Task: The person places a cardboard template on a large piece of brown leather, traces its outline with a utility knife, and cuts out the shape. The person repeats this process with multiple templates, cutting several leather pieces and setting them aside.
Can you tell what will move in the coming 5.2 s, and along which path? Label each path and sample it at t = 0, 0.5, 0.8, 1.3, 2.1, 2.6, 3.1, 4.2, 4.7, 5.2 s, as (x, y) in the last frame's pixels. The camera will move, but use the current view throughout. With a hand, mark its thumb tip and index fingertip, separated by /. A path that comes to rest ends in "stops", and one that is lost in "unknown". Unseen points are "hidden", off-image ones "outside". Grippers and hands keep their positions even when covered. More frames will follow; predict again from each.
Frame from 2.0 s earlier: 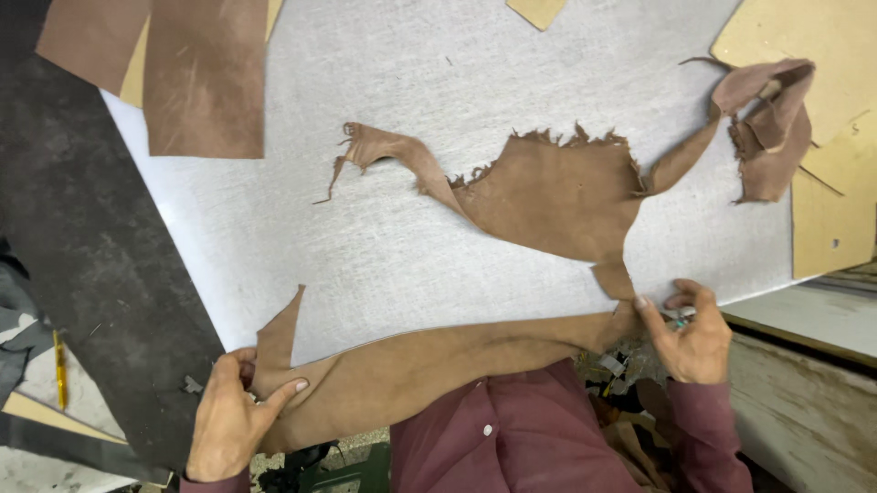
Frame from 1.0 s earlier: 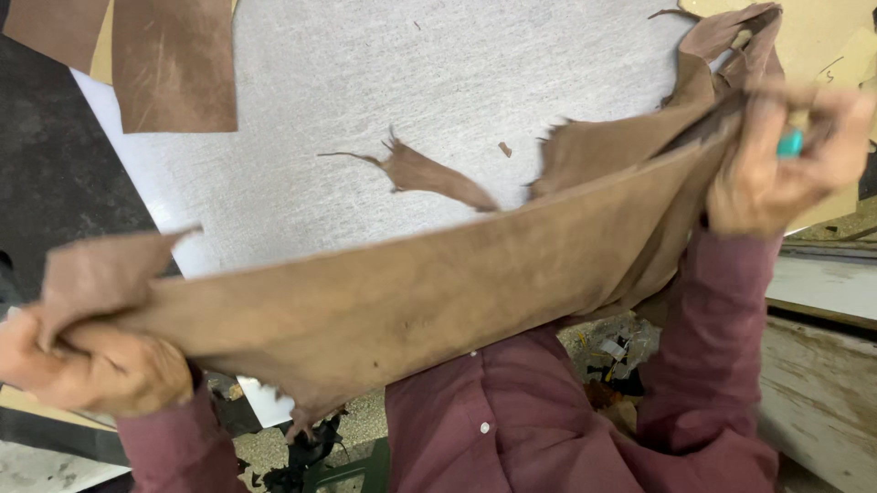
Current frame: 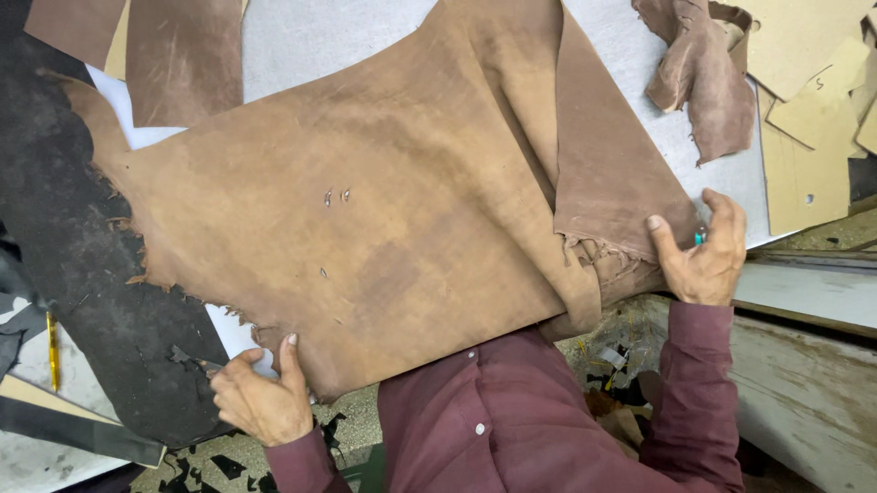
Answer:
large brown leather hide: (411, 205) (403, 236) (390, 238) (381, 239) (433, 233) (421, 242) (414, 240) (455, 225) (513, 237) (510, 235)
utility knife with teal handle: (700, 236) (711, 211) (621, 260) (657, 259) (769, 146) (843, 178) (688, 211) hidden hidden (800, 235)
left hand: (292, 341)/(258, 357) (145, 381)/(142, 397) (132, 383)/(116, 397) (122, 377)/(105, 390) (183, 348)/(132, 354) (626, 229)/(572, 153) (579, 264)/(562, 194) (95, 198)/(73, 192) (312, 246)/(263, 202) (401, 254)/(350, 206)
right hand: (651, 223)/(705, 197) (659, 208)/(675, 189) (592, 256)/(612, 224) (663, 229)/(658, 223) (768, 132)/(770, 137) (804, 157)/(803, 159) (672, 193)/(676, 170) unknown

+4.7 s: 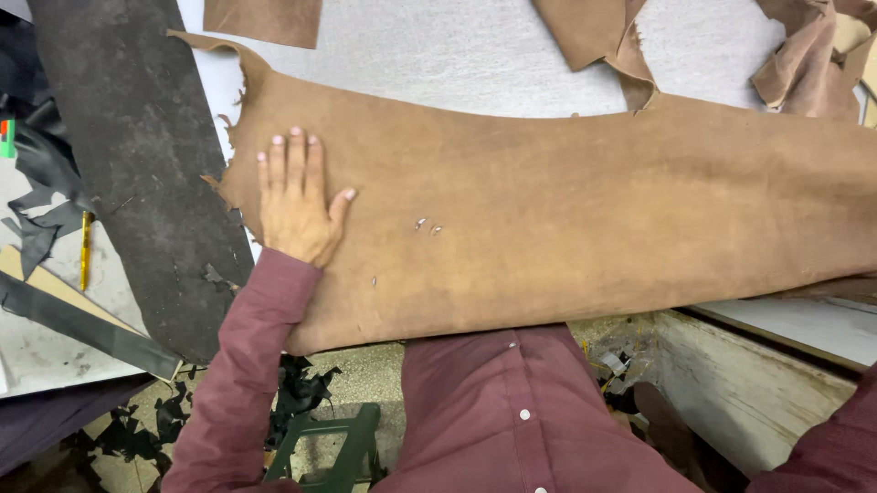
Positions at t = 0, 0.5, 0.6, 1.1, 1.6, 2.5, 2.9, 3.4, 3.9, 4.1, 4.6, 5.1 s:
large brown leather hide: (562, 219) (558, 217) (560, 215) (557, 215) (555, 215) (547, 219) (556, 214) (557, 214) (552, 207) (551, 206) (560, 205) (575, 206)
utility knife with teal handle: hidden (867, 269) (820, 260) (720, 259) (715, 264) (724, 253) (721, 254) (716, 260) (711, 262) (709, 261) (716, 257) (727, 257)
left hand: (354, 193)/(314, 137) (443, 217)/(401, 157) (450, 222)/(402, 163) (509, 274)/(481, 193) (377, 155)/(295, 101) (353, 284)/(262, 247) (432, 276)/(366, 217) (430, 263)/(359, 209) (566, 362)/(561, 332) unknown

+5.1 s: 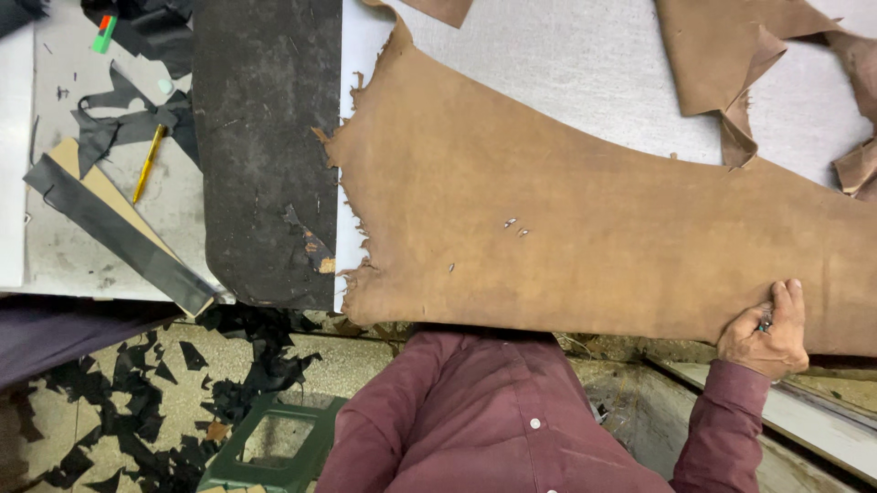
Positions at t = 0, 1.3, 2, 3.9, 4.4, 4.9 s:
large brown leather hide: (623, 244) (611, 243) (603, 244) (478, 244) (546, 213) (572, 216)
utility knife with teal handle: (765, 323) (758, 325) (754, 328) (838, 282) outside outside
right hand: (774, 309)/(781, 278) (769, 302)/(777, 280) (765, 304)/(775, 282) (807, 259)/(841, 259) outside outside

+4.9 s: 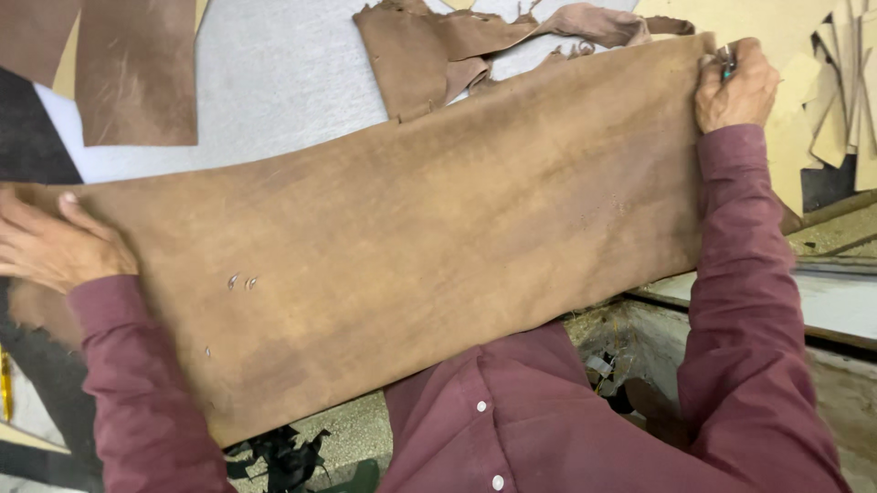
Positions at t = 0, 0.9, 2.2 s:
large brown leather hide: (411, 246) (440, 230) (397, 238)
utility knife with teal handle: (726, 64) (636, 242) outside
ragged brown leather offcut strip: (425, 58) outside outside
stack of cut leather pieces and cardboard templates: (116, 66) (116, 66) outside
left hand: (62, 178)/(2, 162) (421, 50)/outside (181, 58)/(125, 15)
right hand: (717, 49)/(728, 41) (625, 225)/(648, 200) outside

